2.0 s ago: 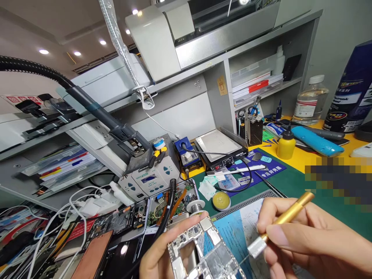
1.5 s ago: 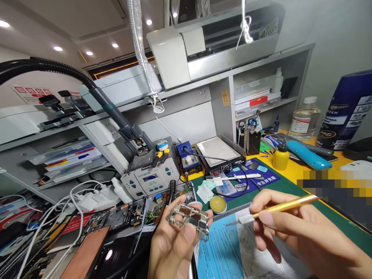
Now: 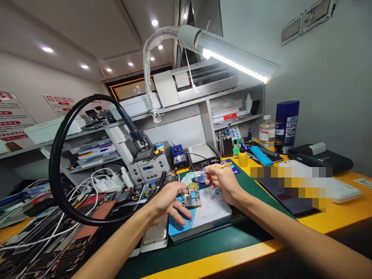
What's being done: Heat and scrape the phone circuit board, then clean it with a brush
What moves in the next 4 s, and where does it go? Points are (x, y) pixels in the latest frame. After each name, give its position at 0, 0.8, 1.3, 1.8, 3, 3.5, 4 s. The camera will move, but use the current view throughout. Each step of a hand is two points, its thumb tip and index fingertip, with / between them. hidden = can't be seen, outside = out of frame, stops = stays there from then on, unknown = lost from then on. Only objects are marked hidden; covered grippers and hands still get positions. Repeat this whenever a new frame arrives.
gold-handled scraping knife: (216, 168) (213, 169) (200, 182) (209, 190) (210, 170) (203, 179) (204, 180)
hot air gun with black hose: (132, 129) (132, 129) (132, 129) (132, 129) (123, 146) (152, 161) (157, 167)
left hand: (190, 183)/(192, 186) (179, 187)/(179, 193) (184, 197)/(185, 192) (143, 169)/(145, 173) (132, 146)/(137, 144) (158, 166)/(165, 166) (161, 167)/(169, 170)
right hand: (204, 166)/(202, 168) (201, 169)/(203, 173) (190, 184)/(190, 190) (191, 192)/(190, 192) (197, 169)/(199, 178) (197, 184)/(198, 188) (200, 186)/(199, 189)

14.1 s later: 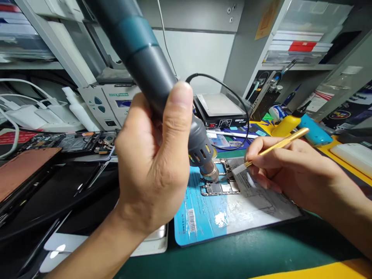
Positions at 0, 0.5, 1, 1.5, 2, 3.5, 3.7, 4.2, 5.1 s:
gold-handled scraping knife: (273, 147) (270, 146) (268, 155) (271, 157) (265, 156) stops
hot air gun with black hose: (154, 78) (138, 57) (147, 65) (145, 61) (124, 44) (124, 46) (126, 49) (128, 51) (130, 52)
left hand: (185, 84)/(191, 108) (179, 79)/(185, 108) (184, 91)/(188, 108) (189, 79)/(190, 107) (175, 70)/(182, 99) (173, 72)/(181, 100) (174, 74)/(182, 101) (172, 80)/(181, 103) (176, 80)/(183, 104)
right hand: (254, 158)/(255, 164) (251, 149)/(250, 159) (248, 167)/(244, 166) (249, 167)/(245, 169) (242, 165)/(238, 169) (239, 165)/(235, 169) (241, 166)/(237, 171) stops

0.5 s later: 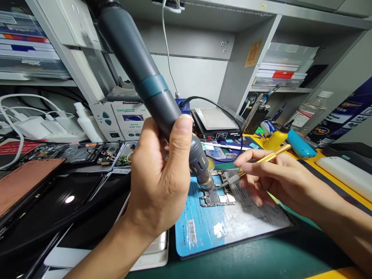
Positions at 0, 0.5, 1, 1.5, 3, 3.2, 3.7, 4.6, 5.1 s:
gold-handled scraping knife: (259, 163) (258, 170) (261, 172) (256, 171) (254, 172) (254, 172) (254, 171) (256, 173) (260, 173)
hot air gun with black hose: (158, 99) (163, 102) (163, 103) (152, 94) (150, 94) (151, 95) (152, 95) (153, 96) (156, 98)
right hand: (243, 165)/(243, 173) (242, 180)/(238, 180) (243, 180)/(240, 182) (236, 178)/(234, 182) (234, 178)/(231, 182) (235, 179)/(233, 184) stops

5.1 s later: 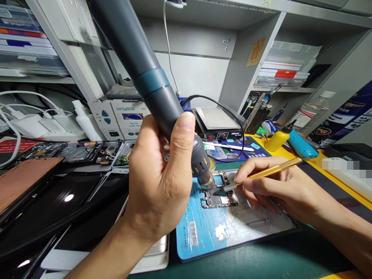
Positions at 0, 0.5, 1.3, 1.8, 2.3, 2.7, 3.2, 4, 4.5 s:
gold-handled scraping knife: (263, 174) (264, 174) (260, 167) (252, 166) (250, 166) (250, 166) (251, 166) (253, 168) (254, 168)
hot air gun with black hose: (158, 95) (156, 95) (151, 91) (151, 91) (153, 92) (153, 92) (154, 93) (154, 94) (159, 99)
left hand: (191, 116)/(192, 131) (192, 117)/(192, 130) (188, 112)/(189, 127) (189, 112)/(189, 127) (185, 112)/(188, 131) (201, 112)/(194, 120) (186, 115)/(188, 126) (188, 113)/(188, 126) (190, 117)/(190, 131)
right hand: (239, 181)/(236, 185) (242, 183)/(238, 186) (241, 176)/(239, 179) (231, 173)/(232, 184) (229, 174)/(233, 186) (229, 172)/(233, 186) (229, 165)/(238, 186) (234, 172)/(233, 182) (233, 171)/(233, 182)

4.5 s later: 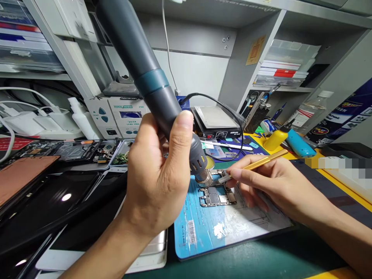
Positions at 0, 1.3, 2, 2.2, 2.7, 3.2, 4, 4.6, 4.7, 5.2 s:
hot air gun with black hose: (157, 95) (160, 97) (160, 97) (160, 97) (160, 96) (160, 96) (158, 94) (150, 89) stops
left hand: (189, 114)/(189, 129) (195, 116)/(194, 130) (197, 117)/(193, 130) (197, 117)/(193, 129) (194, 115)/(192, 128) (197, 115)/(192, 127) (197, 115)/(193, 125) (188, 110)/(189, 127) stops

